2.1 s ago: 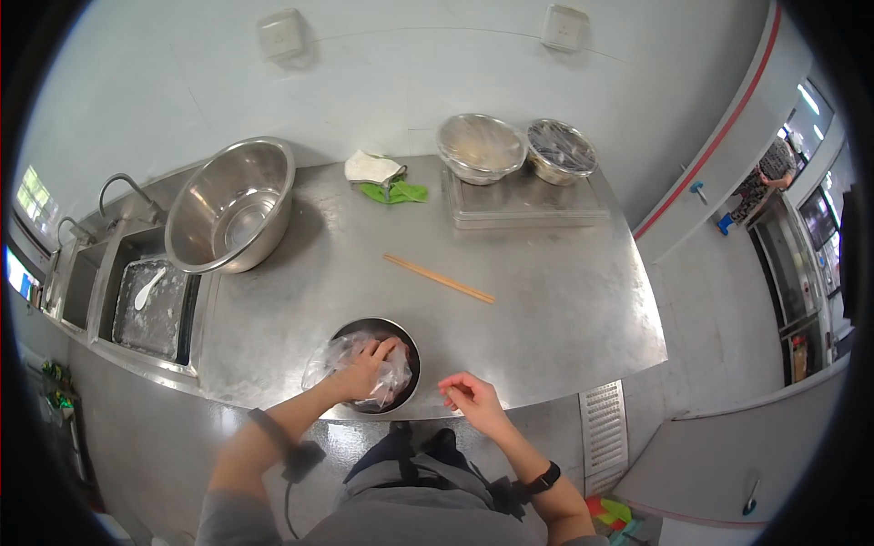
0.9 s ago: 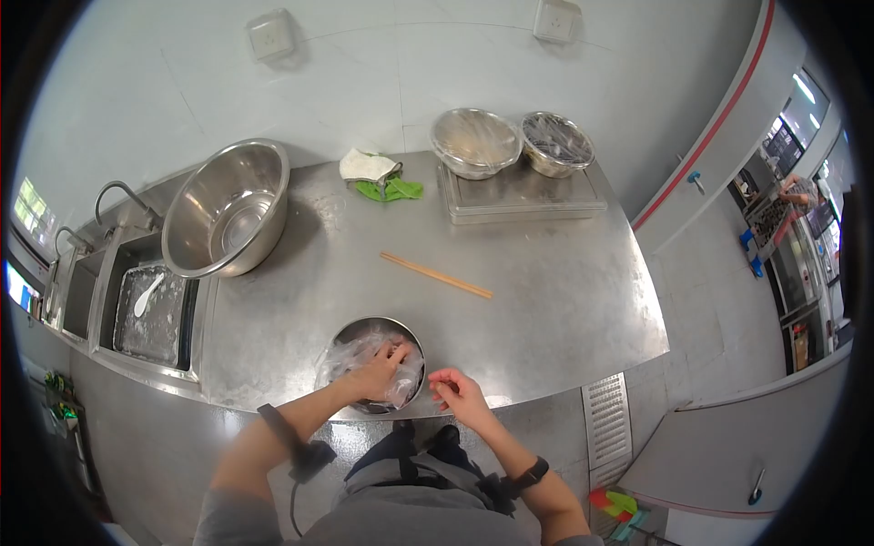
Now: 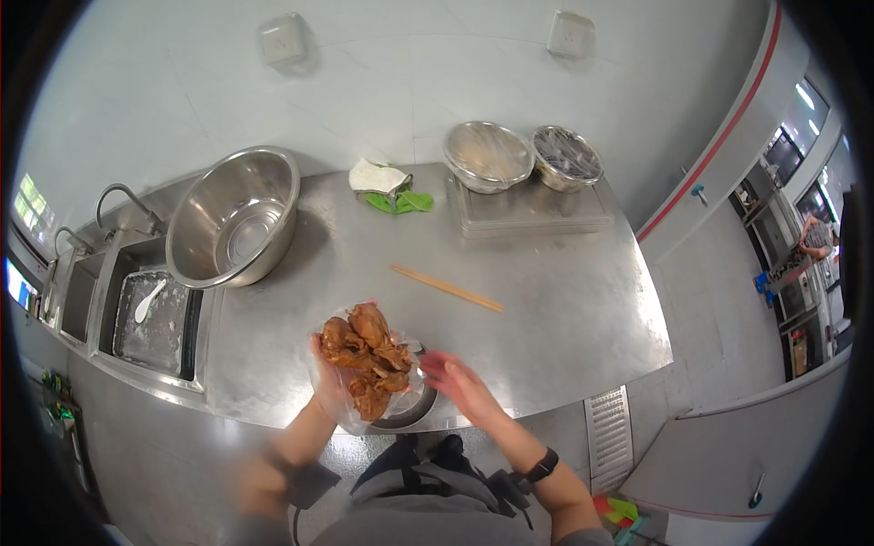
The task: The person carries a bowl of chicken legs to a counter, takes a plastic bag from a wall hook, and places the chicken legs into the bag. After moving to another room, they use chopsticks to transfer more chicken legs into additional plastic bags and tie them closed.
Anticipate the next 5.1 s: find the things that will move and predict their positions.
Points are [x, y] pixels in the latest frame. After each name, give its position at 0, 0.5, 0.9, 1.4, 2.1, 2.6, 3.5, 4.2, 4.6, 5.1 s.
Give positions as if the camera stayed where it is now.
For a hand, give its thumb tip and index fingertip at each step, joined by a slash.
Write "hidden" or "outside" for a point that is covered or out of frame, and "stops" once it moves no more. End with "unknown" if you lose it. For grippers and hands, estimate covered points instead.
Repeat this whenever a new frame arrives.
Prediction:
clear plastic bag of chicken legs: [366, 362] [374, 363] [456, 368] [595, 419] [689, 366] [739, 357] [767, 340] [782, 308] [781, 281] [781, 253]
left hand: [312, 331]/[374, 307] [312, 332]/[381, 304] [401, 337]/[456, 302] [583, 421]/[595, 364] [664, 352]/[665, 345] [748, 351]/[738, 345] [771, 331]/[772, 326] [783, 306]/[783, 303] [778, 276]/[776, 271] [771, 254]/[770, 253]
right hand: [448, 363]/[431, 356] [453, 382]/[431, 376] [513, 408]/[491, 408] [650, 418]/[646, 388] [725, 365]/[722, 342] [753, 357]/[752, 345] [782, 360]/[781, 355] [783, 308]/[784, 306] [785, 275]/[784, 271] [792, 249]/[790, 246]

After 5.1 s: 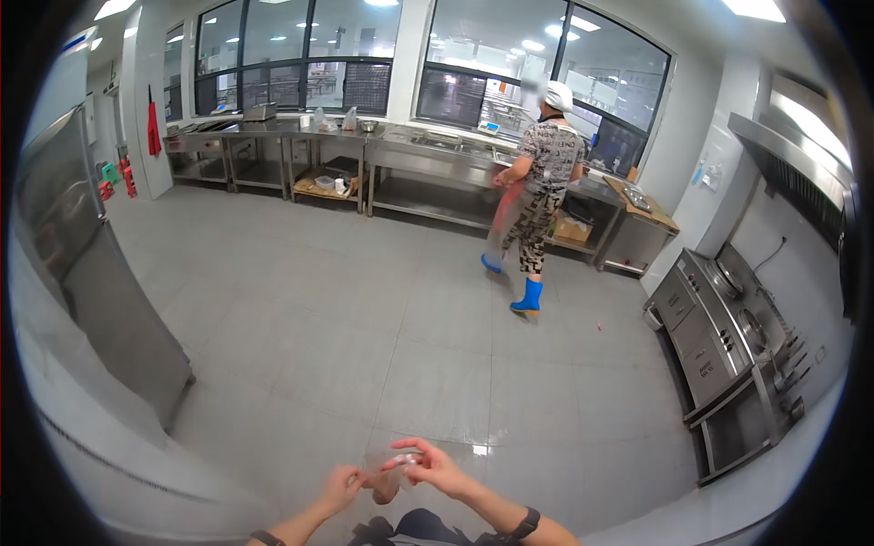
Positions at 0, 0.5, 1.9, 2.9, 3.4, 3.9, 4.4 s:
clear plastic bag of chicken legs: [385, 480] [380, 338] [392, 157] [367, 119] [364, 114] [358, 122] [353, 119]
left hand: [366, 481]/[362, 478] [351, 336]/[347, 337] [375, 180]/[366, 174] [365, 122]/[364, 124] [360, 116]/[361, 117] [354, 120]/[355, 121] [350, 120]/[351, 120]
right hand: [405, 467]/[395, 448] [407, 311]/[402, 307] [392, 157]/[388, 158] [381, 112]/[379, 112] [376, 109]/[374, 109] [367, 112]/[365, 110] [355, 116]/[355, 117]

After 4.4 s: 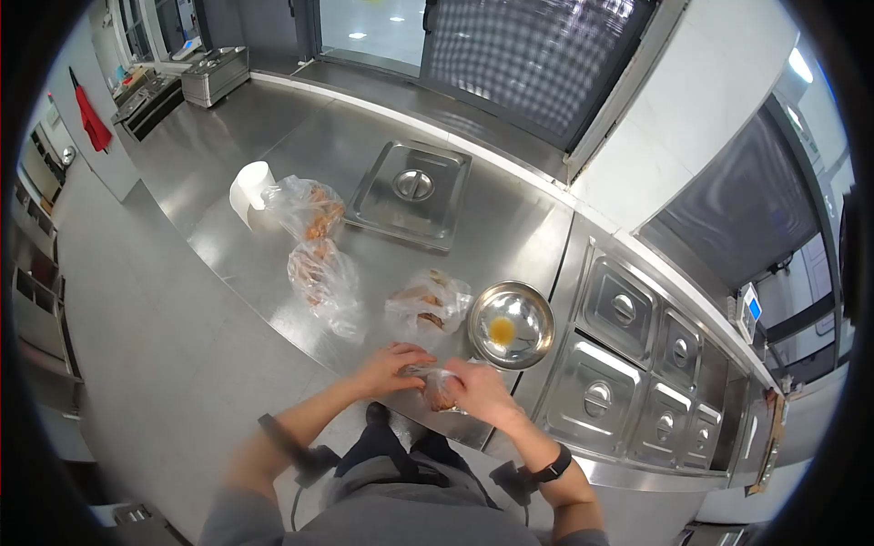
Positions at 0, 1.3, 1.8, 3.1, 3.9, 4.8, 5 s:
clear plastic bag of chicken legs: [438, 389] [433, 390] [420, 384] [420, 400] [394, 376] [393, 356] [389, 354]
left hand: [422, 381]/[428, 368] [417, 380]/[417, 364] [401, 367]/[404, 359] [407, 399]/[415, 389] [375, 357]/[376, 354] [387, 367]/[387, 360] [389, 368]/[391, 367]
right hand: [452, 381]/[450, 371] [456, 370]/[448, 365] [435, 394]/[427, 396] [379, 377]/[368, 370] [409, 367]/[410, 359] [400, 373]/[403, 366] [399, 370]/[405, 365]

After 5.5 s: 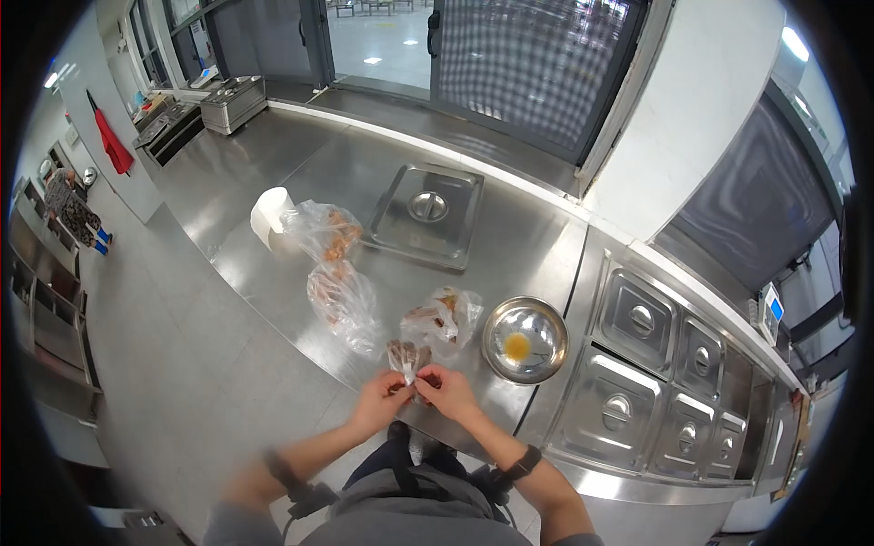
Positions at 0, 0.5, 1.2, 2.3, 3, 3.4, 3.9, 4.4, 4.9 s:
clear plastic bag of chicken legs: [442, 321] [442, 321] [442, 321] [444, 348] [410, 352] [443, 347] [445, 374] [436, 355] [421, 312]
left hand: [409, 386]/[409, 388] [397, 382]/[400, 381] [399, 391]/[397, 383] [424, 366]/[417, 337] [438, 379]/[429, 323] [444, 363]/[453, 351] [444, 391]/[458, 385] [428, 362]/[432, 364] [405, 320]/[408, 312]
right hand: [418, 382]/[419, 377] [413, 393]/[416, 386] [442, 380]/[460, 355] [464, 322]/[456, 306] [403, 331]/[389, 317] [441, 295]/[429, 291] [487, 275]/[478, 267] [519, 279]/[509, 276] [512, 331]/[506, 325]

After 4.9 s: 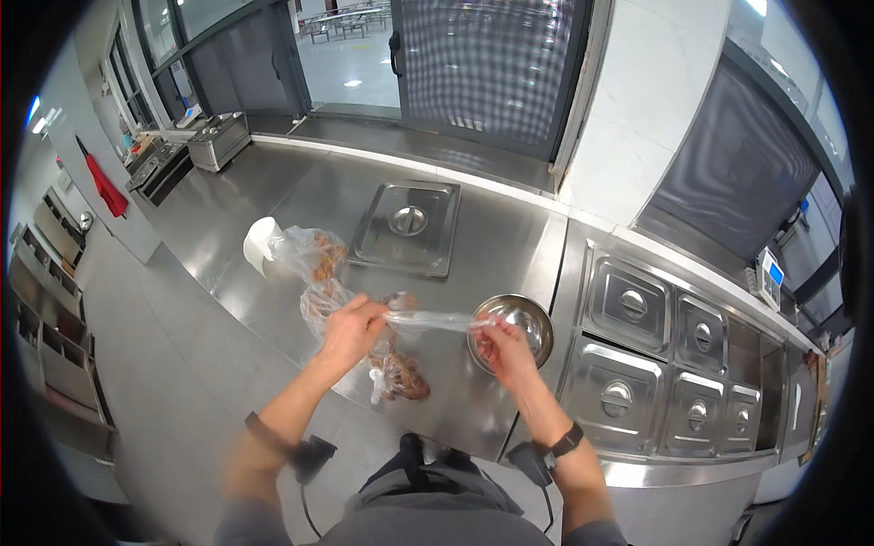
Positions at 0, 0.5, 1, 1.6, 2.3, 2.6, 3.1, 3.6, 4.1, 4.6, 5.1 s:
clear plastic bag of chicken legs: [400, 317] [451, 393] [449, 384] [452, 383] [450, 394] [456, 389] [451, 390] [454, 393] [437, 350] [413, 321] [413, 321]
left hand: [381, 324]/[384, 316] [433, 375]/[435, 372] [445, 378]/[445, 376] [447, 385]/[451, 378] [451, 386]/[455, 389] [453, 391]/[452, 391] [451, 386]/[449, 392] [448, 386]/[450, 375] [430, 337]/[431, 331] [335, 336]/[345, 325] [296, 328]/[295, 309]
right hand: [485, 325]/[479, 320] [444, 351]/[434, 349] [465, 395]/[464, 386] [458, 398]/[466, 387] [468, 389]/[473, 386] [464, 386]/[469, 382] [461, 387]/[468, 381] [461, 388]/[463, 386] [464, 358]/[465, 340] [439, 364]/[436, 358] [318, 327]/[312, 305]

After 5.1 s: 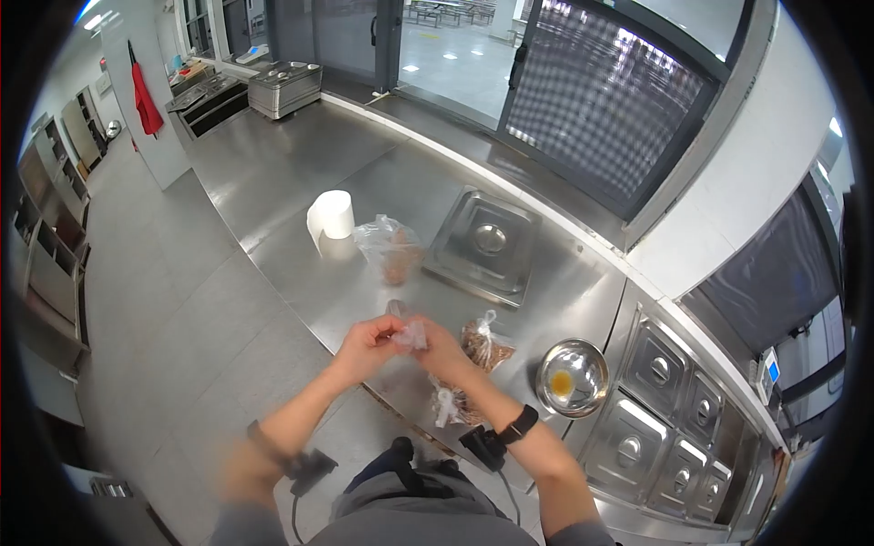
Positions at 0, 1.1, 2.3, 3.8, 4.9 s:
clear plastic bag of chicken legs: [404, 328] [362, 327] [394, 334] [404, 320] [440, 298]
clear plastic bag of chicken legs: [389, 250] [389, 250] [389, 250] [389, 250] [375, 316]
left hand: [400, 346]/[403, 324] [371, 348]/[374, 333] [390, 325]/[395, 318] [407, 322]/[407, 320] [379, 292]/[387, 279]
right hand: [413, 344]/[410, 317] [464, 353]/[456, 352] [415, 335]/[420, 324] [419, 316]/[419, 314] [376, 303]/[381, 290]

